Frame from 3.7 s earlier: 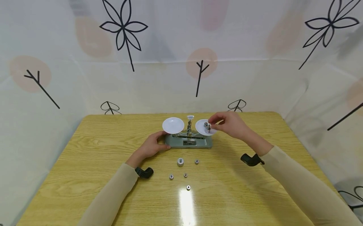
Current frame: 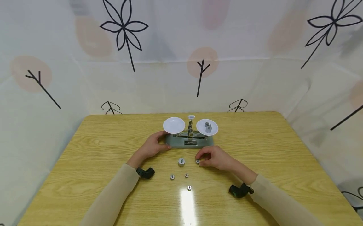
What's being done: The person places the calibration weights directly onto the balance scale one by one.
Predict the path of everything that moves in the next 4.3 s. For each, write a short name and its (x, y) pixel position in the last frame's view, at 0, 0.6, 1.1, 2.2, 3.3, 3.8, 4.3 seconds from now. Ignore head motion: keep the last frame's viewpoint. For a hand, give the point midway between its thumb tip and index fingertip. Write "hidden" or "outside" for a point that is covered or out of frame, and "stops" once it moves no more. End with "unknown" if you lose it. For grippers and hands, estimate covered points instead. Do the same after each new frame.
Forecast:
small silver calibration weight: (198, 162) (198, 163) (198, 163) (199, 163) (217, 151) (222, 142) (223, 132)
right hand: (203, 163) (202, 164) (202, 165) (203, 165) (221, 154) (228, 144) (229, 135)

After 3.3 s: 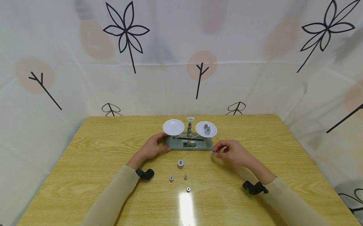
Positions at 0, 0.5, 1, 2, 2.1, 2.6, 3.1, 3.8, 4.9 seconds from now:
small silver calibration weight: (216, 153) (221, 144) (222, 134) (212, 132) stops
right hand: (220, 155) (226, 146) (227, 136) (218, 131) (217, 132) (216, 133) (217, 132) (226, 130) (218, 144)

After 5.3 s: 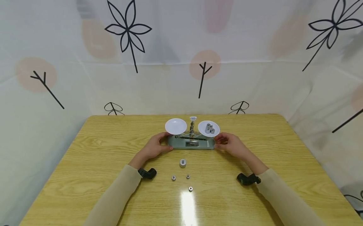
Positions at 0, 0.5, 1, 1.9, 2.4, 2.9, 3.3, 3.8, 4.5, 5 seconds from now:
left hand: (178, 141) (178, 142) (178, 142) (175, 144) (174, 154) (175, 171) (175, 178) (178, 181) stops

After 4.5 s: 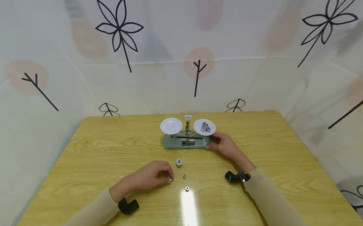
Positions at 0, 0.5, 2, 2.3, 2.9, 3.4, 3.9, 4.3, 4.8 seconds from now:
small silver calibration weight: (171, 180) (169, 180) (168, 173) (167, 167) (163, 155) (161, 144) (161, 132) (165, 125) (167, 125)
left hand: (177, 181) (176, 182) (174, 175) (173, 169) (169, 157) (168, 146) (167, 134) (170, 127) (172, 126)

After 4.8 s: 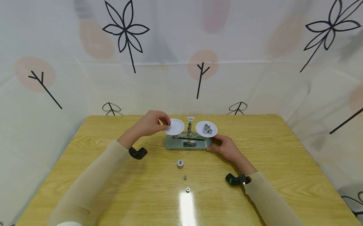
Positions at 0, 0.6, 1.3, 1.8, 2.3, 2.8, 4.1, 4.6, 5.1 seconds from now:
left hand: (175, 127) (175, 128) (174, 130) (172, 141) (176, 153) (184, 163) (187, 168) stops

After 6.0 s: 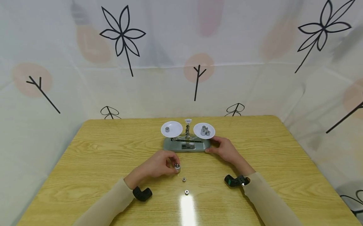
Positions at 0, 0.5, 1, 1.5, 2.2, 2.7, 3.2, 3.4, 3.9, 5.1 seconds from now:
large silver calibration weight: (177, 167) (176, 164) (174, 157) (172, 149) (166, 133) (166, 130) (167, 130) (167, 130) (168, 131) (169, 133)
left hand: (183, 170) (182, 167) (180, 160) (178, 152) (173, 136) (173, 133) (174, 132) (174, 132) (175, 132) (173, 138)

